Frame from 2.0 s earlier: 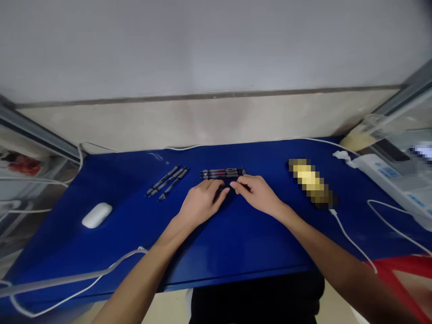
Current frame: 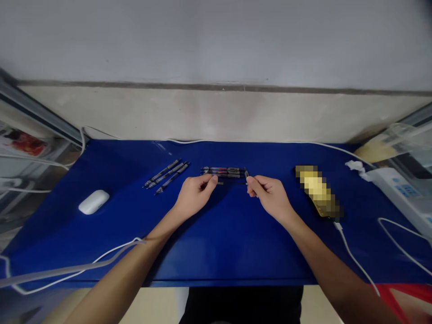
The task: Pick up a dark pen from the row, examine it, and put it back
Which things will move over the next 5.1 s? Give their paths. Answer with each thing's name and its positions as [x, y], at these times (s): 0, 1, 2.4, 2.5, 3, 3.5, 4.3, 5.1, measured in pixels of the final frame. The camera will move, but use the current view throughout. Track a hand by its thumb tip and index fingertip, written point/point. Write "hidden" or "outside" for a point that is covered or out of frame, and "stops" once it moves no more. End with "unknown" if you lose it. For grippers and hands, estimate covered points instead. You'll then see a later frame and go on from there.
dark pen with grey grip: [219, 183] [216, 181] [218, 182] [219, 183] [219, 196] [219, 192] [217, 187] [228, 193]
small dark pen top piece: [246, 174] [246, 174] [246, 174] [246, 174] [246, 174] [249, 177] [252, 177] [237, 193]
left hand: [216, 177]/[206, 192] [214, 176]/[205, 190] [216, 176]/[207, 192] [216, 177]/[207, 191] [235, 199]/[214, 202] [232, 194]/[211, 201] [228, 186]/[209, 196] [232, 198]/[229, 188]
right hand: [247, 178]/[248, 193] [244, 181]/[244, 185] [248, 178]/[249, 190] [248, 179]/[249, 189] [234, 196]/[239, 210] [252, 174]/[249, 173] [248, 180]/[249, 173] [239, 187]/[247, 204]

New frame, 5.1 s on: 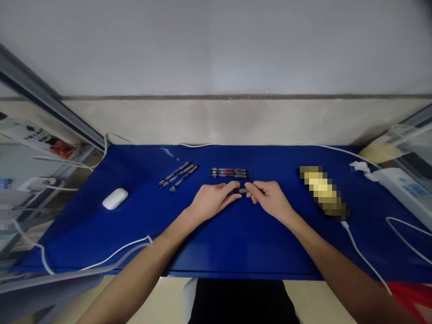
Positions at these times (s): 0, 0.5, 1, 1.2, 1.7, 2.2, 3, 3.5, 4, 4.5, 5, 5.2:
dark pen with grey grip: [236, 191] [240, 187] [240, 189] [241, 193] [242, 192] [239, 193] [242, 186] [245, 179] [262, 188] stops
left hand: [240, 196]/[236, 187] [237, 191]/[232, 192] [239, 193]/[232, 194] [243, 199]/[237, 189] [238, 194]/[233, 194] [242, 199]/[235, 193] [242, 190]/[236, 197] [230, 174]/[234, 177] [252, 196]/[254, 207] [238, 179]/[257, 201] stops
right hand: [245, 185]/[253, 202] [245, 189]/[243, 185] [245, 188]/[247, 193] [247, 186]/[255, 201] [244, 189]/[247, 196] [243, 190]/[252, 201] [245, 190]/[244, 192] [260, 173]/[254, 175] [290, 166]/[273, 188] [284, 167]/[280, 185] stops

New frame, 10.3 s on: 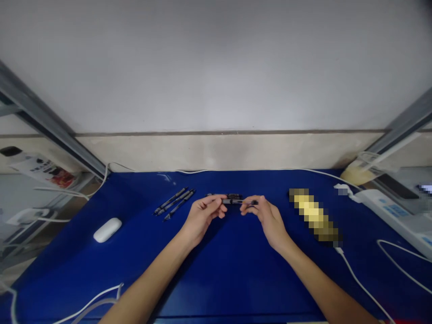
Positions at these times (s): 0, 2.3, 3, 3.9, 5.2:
dark pen with grey grip: [236, 202] [198, 196] [190, 194] [177, 206] [177, 206]
dark click pen: [223, 202] [223, 202] [223, 202] [228, 207] [228, 211]
left hand: [222, 200]/[227, 198] [201, 200]/[201, 198] [187, 200]/[186, 196] [222, 210]/[222, 208] [226, 212]/[226, 211]
right hand: [261, 196]/[245, 203] [261, 181]/[258, 161] [235, 208]/[231, 204] [234, 211]/[230, 208] [232, 209]/[228, 208]

